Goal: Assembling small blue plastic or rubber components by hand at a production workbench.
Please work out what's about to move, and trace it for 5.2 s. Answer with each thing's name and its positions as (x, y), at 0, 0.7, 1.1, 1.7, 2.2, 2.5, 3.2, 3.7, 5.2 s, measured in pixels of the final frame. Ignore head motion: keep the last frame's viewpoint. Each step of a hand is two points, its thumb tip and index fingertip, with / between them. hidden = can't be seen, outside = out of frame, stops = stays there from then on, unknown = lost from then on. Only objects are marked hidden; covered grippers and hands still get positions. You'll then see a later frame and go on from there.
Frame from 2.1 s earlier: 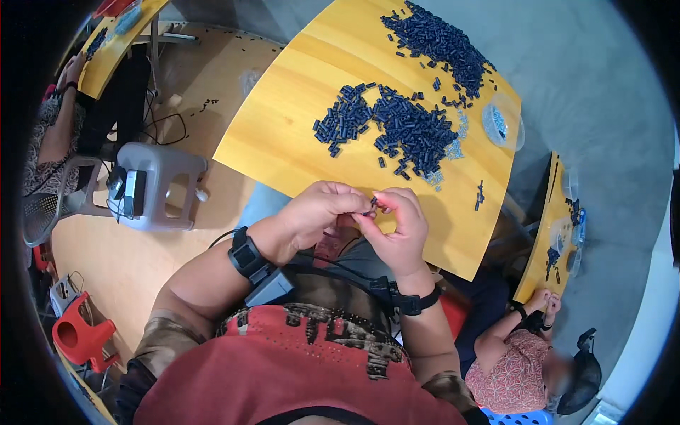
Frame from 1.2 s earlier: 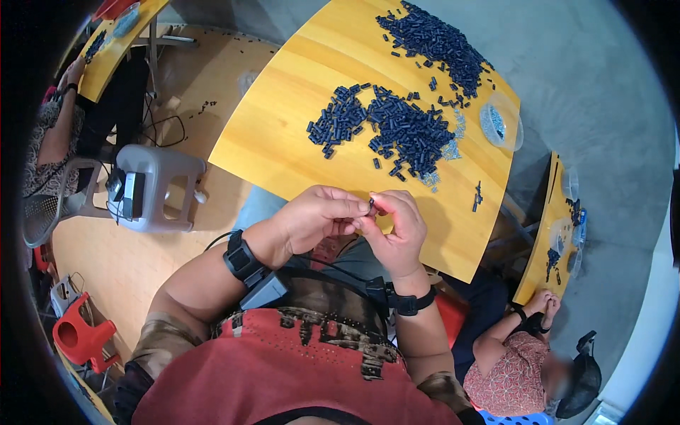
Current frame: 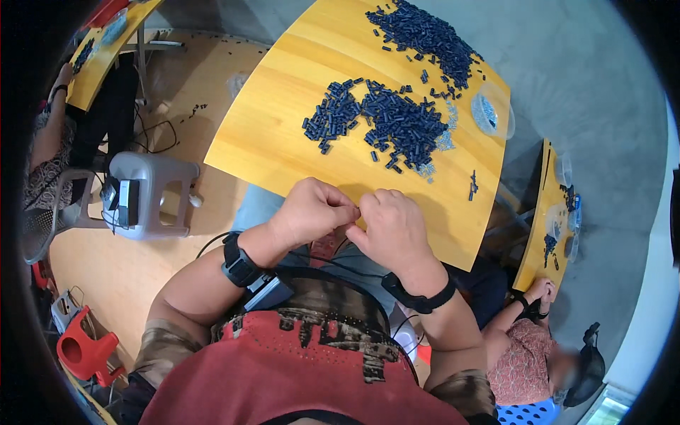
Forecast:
left hand: (352, 214)/(350, 219) (348, 224)/(348, 236) (338, 222)/(342, 224) (355, 227)/(355, 231) (354, 229)/(353, 235) (349, 237)/(347, 247) (339, 238)/(338, 248) (368, 248)/(364, 253) (315, 161)/(324, 162)
right hand: (355, 225)/(369, 217) (350, 240)/(361, 230) (340, 237)/(352, 228) (354, 238)/(372, 228) (355, 238)/(372, 231) (351, 248)/(367, 240) (335, 252)/(351, 246) (365, 258)/(377, 249) (387, 192)/(392, 186)

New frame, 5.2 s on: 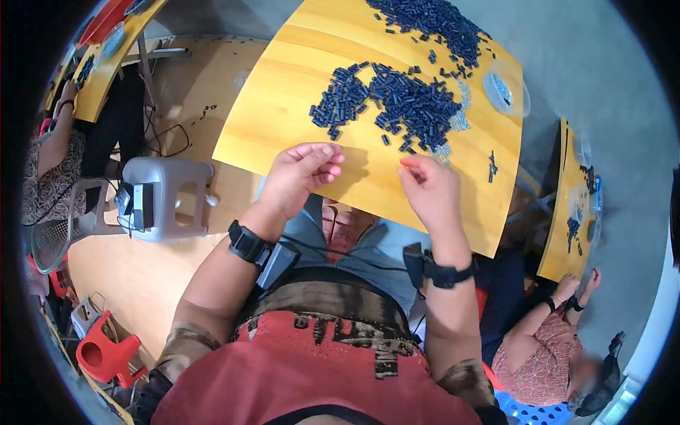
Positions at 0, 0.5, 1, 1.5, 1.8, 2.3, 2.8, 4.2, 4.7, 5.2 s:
small dark blue plastic sleeve: (386, 139) (383, 141) (366, 166) (369, 174) (370, 172) (374, 181) (371, 187) (371, 196) (321, 131) (322, 134)
left hand: (323, 149)/(334, 150) (333, 158)/(343, 159) (356, 163)/(360, 159) (355, 173)/(362, 165) (356, 173)/(362, 165) (361, 180)/(365, 174) (352, 169)/(363, 180) (362, 192)/(369, 194) (315, 137)/(323, 133) (318, 141)/(325, 138)
right hand: (401, 177)/(406, 170) (386, 149)/(391, 146) (366, 176)/(372, 172) (376, 184)/(377, 177) (377, 184)/(378, 178) (380, 183)/(380, 178) (379, 191)/(379, 184) (371, 207)/(372, 191) (382, 178)/(384, 172) (383, 113)/(387, 114)

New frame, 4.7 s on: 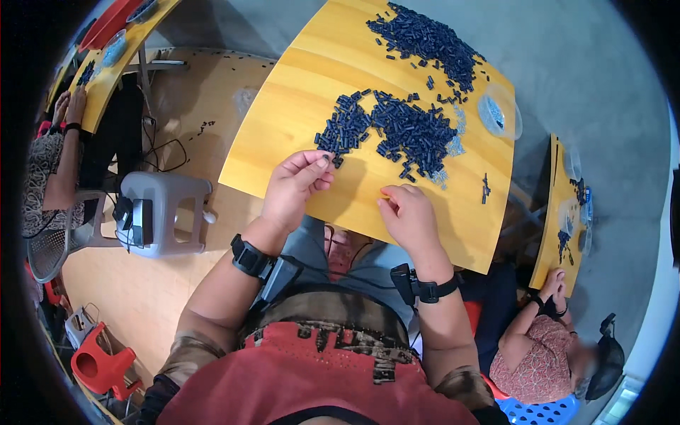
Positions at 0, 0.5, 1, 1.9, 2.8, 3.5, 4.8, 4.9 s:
small dark blue plastic sleeve: (327, 158) (329, 162) (330, 165) (312, 159) (312, 159) (314, 162) (369, 220) (365, 213)
left hand: (321, 164)/(329, 159) (324, 168)/(330, 164) (321, 172)/(327, 165) (306, 165)/(314, 157) (306, 165)/(314, 158) (308, 168)/(314, 159) (365, 226)/(370, 221) (361, 220)/(367, 217)
right hand: (383, 203)/(385, 196) (384, 139)/(388, 140) (381, 138)/(385, 143) (442, 194)/(444, 194) (440, 196)/(444, 195) (439, 199)/(442, 196) (381, 232)/(384, 227) (384, 230)/(388, 225)

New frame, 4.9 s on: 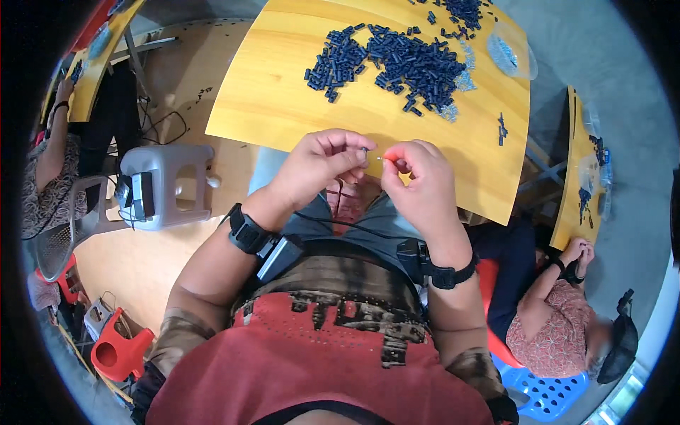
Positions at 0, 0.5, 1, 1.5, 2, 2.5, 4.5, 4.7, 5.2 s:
small dark blue plastic sleeve: (365, 150) (365, 153) (369, 161) (370, 162) (371, 142) (375, 137) (345, 126) stops
left hand: (360, 157)/(368, 154) (352, 153)/(359, 145) (361, 164)/(365, 155) (362, 166)/(366, 165) (364, 145)/(368, 147) (370, 143)/(373, 144) (338, 130)/(345, 133) stops
right hand: (388, 167)/(392, 161) (382, 166)/(385, 162) (381, 169)/(385, 166) (381, 166)/(385, 162) (374, 163)/(378, 139) (376, 156)/(378, 133) (384, 70)/(387, 71) (381, 71)/(384, 71) (397, 100)/(401, 100)

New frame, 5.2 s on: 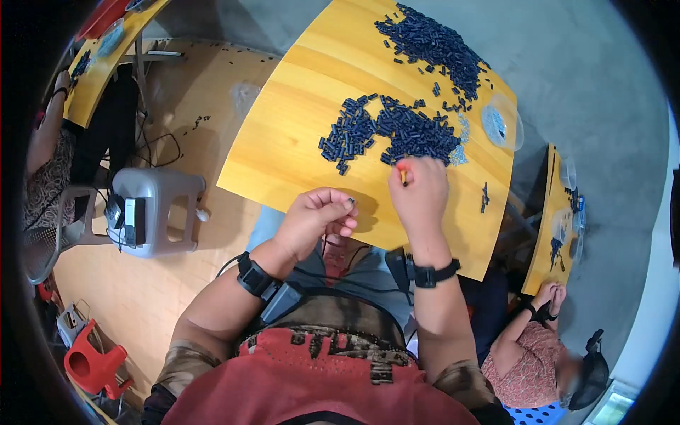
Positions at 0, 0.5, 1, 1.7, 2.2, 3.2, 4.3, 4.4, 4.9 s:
small dark blue plastic sleeve: (352, 201) (351, 196) (356, 204) (398, 243) (401, 248) (403, 257) (390, 245) stops
small dark blue plastic insert: (405, 178) (406, 208) (408, 208) (406, 241) (407, 245) (406, 253) (392, 242) stops
left hand: (347, 204)/(352, 206) (344, 199)/(349, 202) (346, 209)/(351, 205) (389, 248)/(392, 243) (397, 254)/(397, 250) (395, 260)/(399, 257) (384, 249)/(388, 246) stops
right hand: (402, 175)/(405, 176) (407, 217)/(410, 213) (405, 210)/(408, 205) (413, 240)/(412, 230) (412, 244)/(413, 237) (406, 255)/(411, 249) (394, 244)/(397, 237) stops

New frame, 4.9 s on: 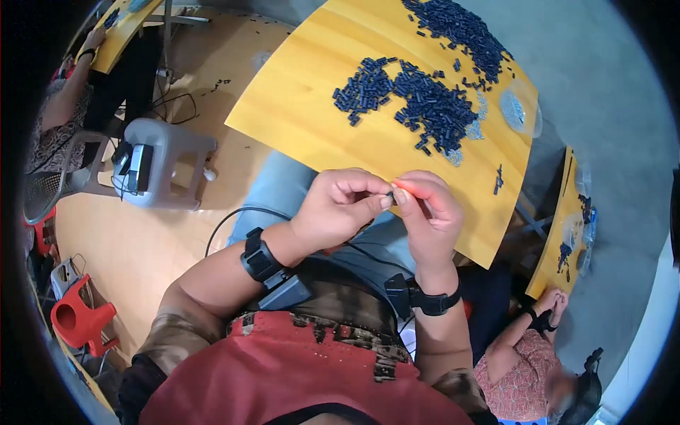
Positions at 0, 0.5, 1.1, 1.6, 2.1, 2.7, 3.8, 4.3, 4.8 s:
left hand: (385, 200)/(390, 198) (392, 200)/(395, 201) (390, 198)/(390, 207) (386, 211)/(385, 217) (374, 226)/(375, 235) (351, 245)/(358, 245) unknown
right hand: (395, 195)/(398, 188) (398, 208)/(407, 187) (389, 211)/(399, 189) (387, 220)/(401, 198) (381, 241)/(392, 234) (357, 261)/(369, 253) (433, 266)/(435, 261) (428, 260)/(429, 257) (438, 268)/(441, 262)

